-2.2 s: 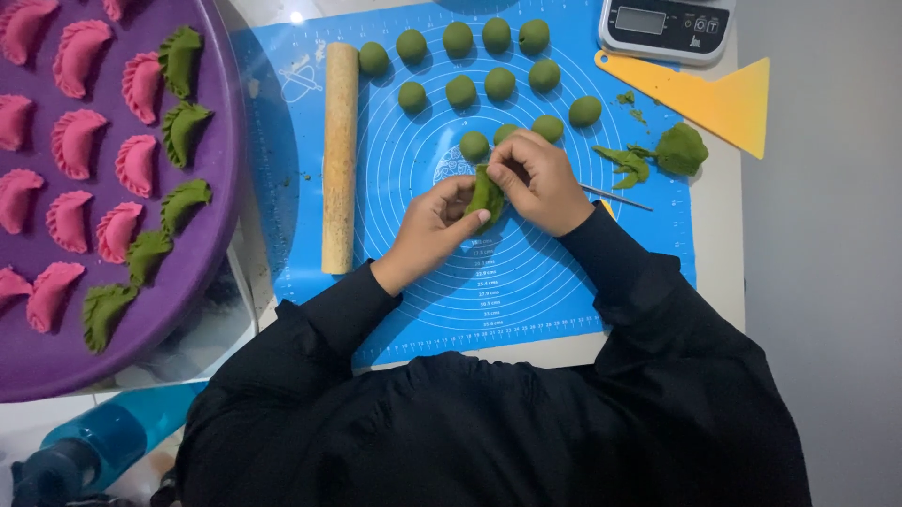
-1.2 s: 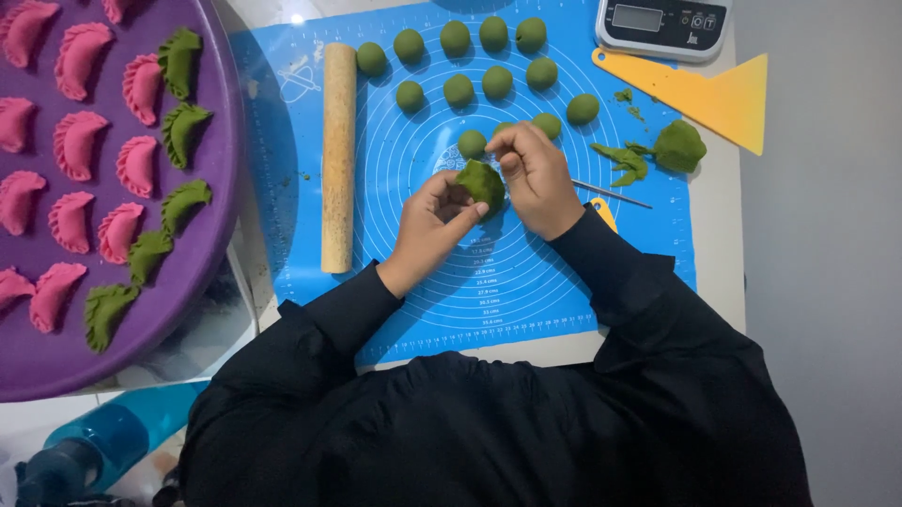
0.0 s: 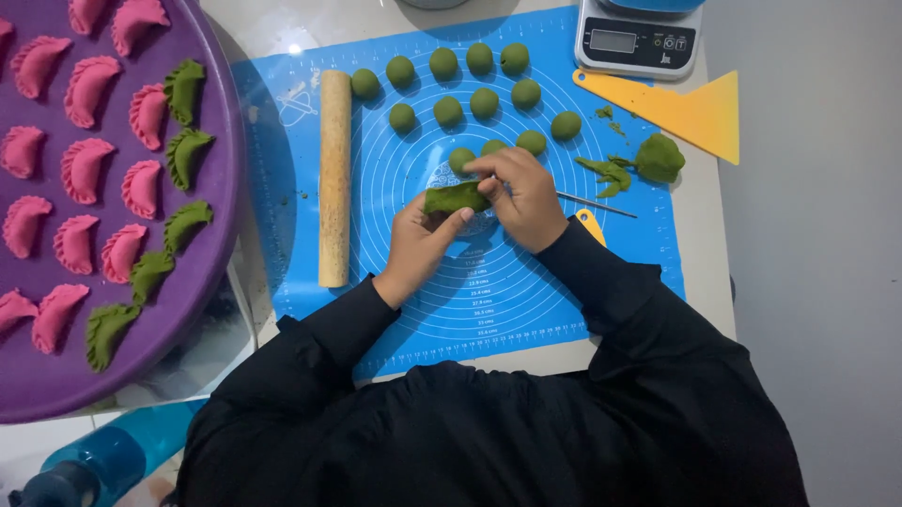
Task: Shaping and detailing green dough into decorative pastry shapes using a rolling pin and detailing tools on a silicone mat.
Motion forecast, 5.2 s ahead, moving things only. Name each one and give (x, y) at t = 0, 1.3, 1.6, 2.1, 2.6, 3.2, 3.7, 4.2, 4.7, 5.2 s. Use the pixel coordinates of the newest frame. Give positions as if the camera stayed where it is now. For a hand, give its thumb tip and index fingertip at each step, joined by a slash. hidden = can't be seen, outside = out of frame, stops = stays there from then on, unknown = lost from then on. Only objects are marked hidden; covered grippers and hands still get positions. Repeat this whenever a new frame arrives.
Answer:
left hand: (469, 212)/(466, 198) (470, 212)/(462, 196) (467, 211)/(457, 195) (464, 211)/(454, 191) (470, 215)/(461, 196) (473, 216)/(466, 197) (465, 212)/(457, 194) (462, 209)/(450, 191) (465, 210)/(455, 193) (454, 204)/(440, 187)
right hand: (476, 181)/(467, 175) (474, 186)/(480, 189) (489, 185)/(477, 188) (474, 185)/(481, 190) (473, 190)/(485, 195) (475, 198)/(480, 195) (475, 196)/(487, 194) (473, 191)/(485, 189) (474, 187)/(482, 184) (472, 193)/(470, 176)

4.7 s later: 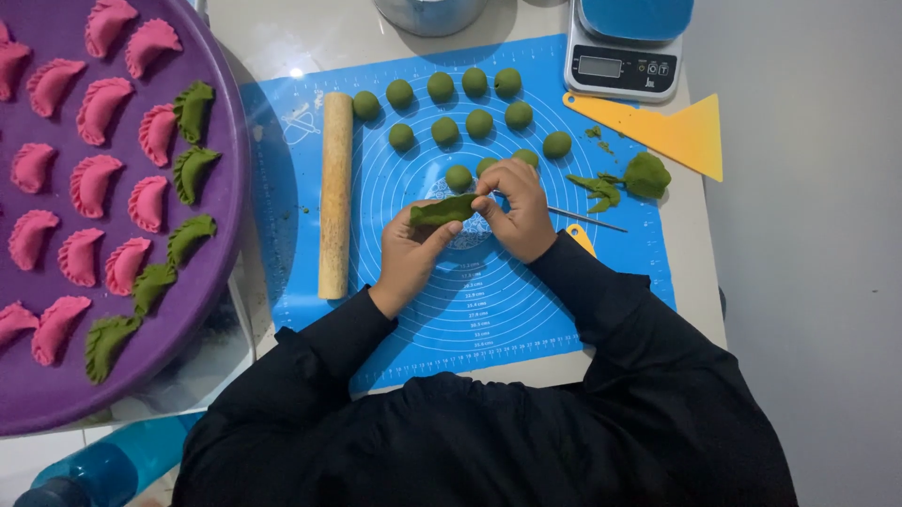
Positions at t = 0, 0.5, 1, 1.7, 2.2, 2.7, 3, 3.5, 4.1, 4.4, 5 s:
green dough dumpling: (444, 210) (439, 203) (436, 200) (474, 239) (473, 234) (473, 229) (471, 226) (473, 225) (470, 221) stops
left hand: (462, 224)/(452, 207) (451, 218)/(438, 201) (438, 206)/(438, 190) (481, 251)/(490, 225) (477, 246)/(483, 210) (476, 238)/(481, 208) (474, 238)/(478, 205) (476, 240)/(478, 208) (474, 236)/(474, 206) stops
right hand: (470, 201)/(478, 198) (468, 206)/(467, 191) (481, 201)/(459, 180) (473, 194)/(467, 193) (470, 194)/(468, 201) (472, 192)/(467, 184) (474, 193)/(473, 194) stops

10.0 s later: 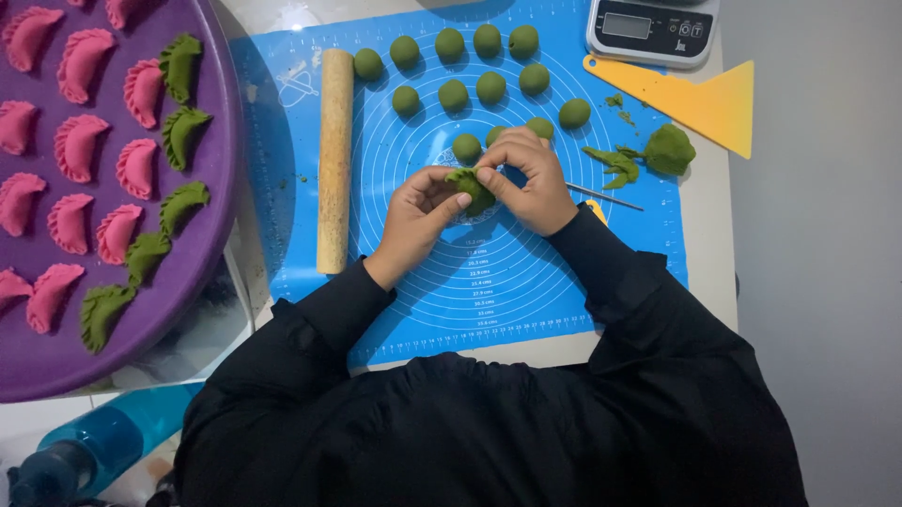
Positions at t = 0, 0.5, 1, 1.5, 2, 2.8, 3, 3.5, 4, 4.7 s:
right hand: (475, 167)/(474, 174) (476, 163)/(479, 166) (477, 162)/(473, 164) (472, 168)/(464, 153) (474, 165)/(471, 170) (478, 161)/(474, 158) (476, 162)/(470, 161) (476, 162)/(474, 173) (476, 161)/(478, 161) (484, 152)/(474, 158)

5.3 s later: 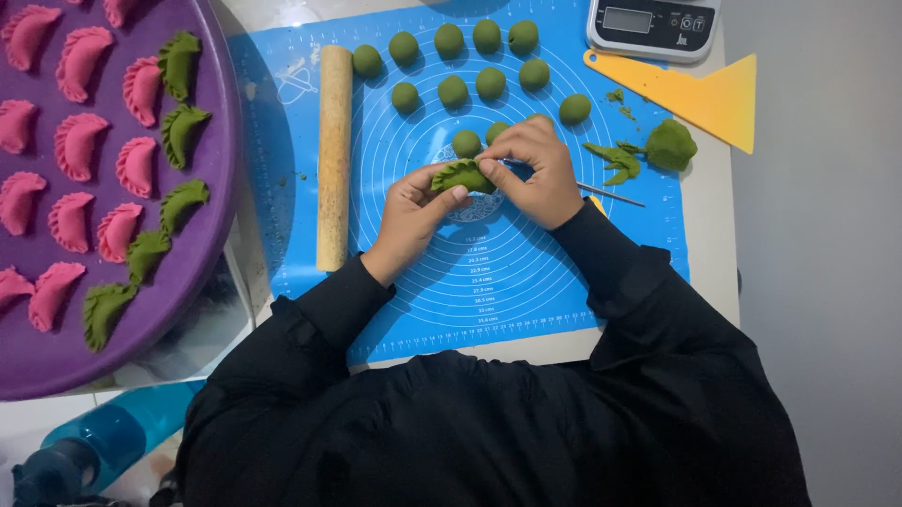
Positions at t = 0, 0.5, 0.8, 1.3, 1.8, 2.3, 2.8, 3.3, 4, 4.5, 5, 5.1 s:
right hand: (479, 159)/(477, 160) (479, 153)/(481, 159) (481, 161)/(480, 161) (480, 157)/(476, 159) (480, 156)/(484, 175) (478, 157)/(483, 157) (478, 154)/(480, 162) (481, 153)/(483, 163) (486, 153)/(482, 160) (481, 152)/(484, 152) (485, 149)/(476, 141) (481, 150)/(475, 150)

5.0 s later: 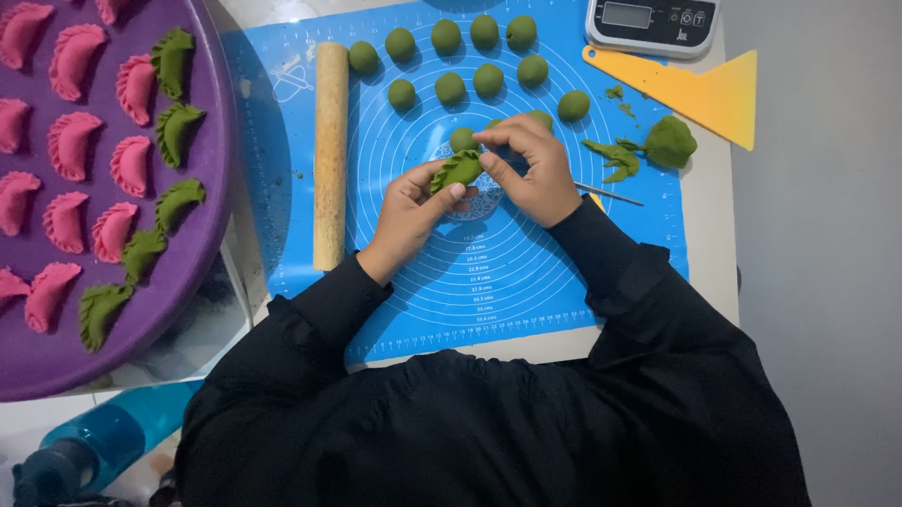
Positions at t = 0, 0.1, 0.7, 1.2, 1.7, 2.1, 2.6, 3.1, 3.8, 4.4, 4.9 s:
green dough dumpling: (457, 170) (456, 170) (459, 174) (454, 170) (456, 171) (452, 169) (453, 170) (451, 173) (447, 172) (450, 174) (438, 175)
right hand: (483, 148)/(474, 140) (479, 149)/(473, 149) (477, 150)/(477, 156) (481, 153)/(475, 145) (478, 151)/(483, 170) (478, 157)/(481, 154) (478, 153)/(477, 153) (473, 164)/(473, 155) (478, 157)/(473, 152) (473, 165)/(473, 164) (491, 160)/(467, 143)

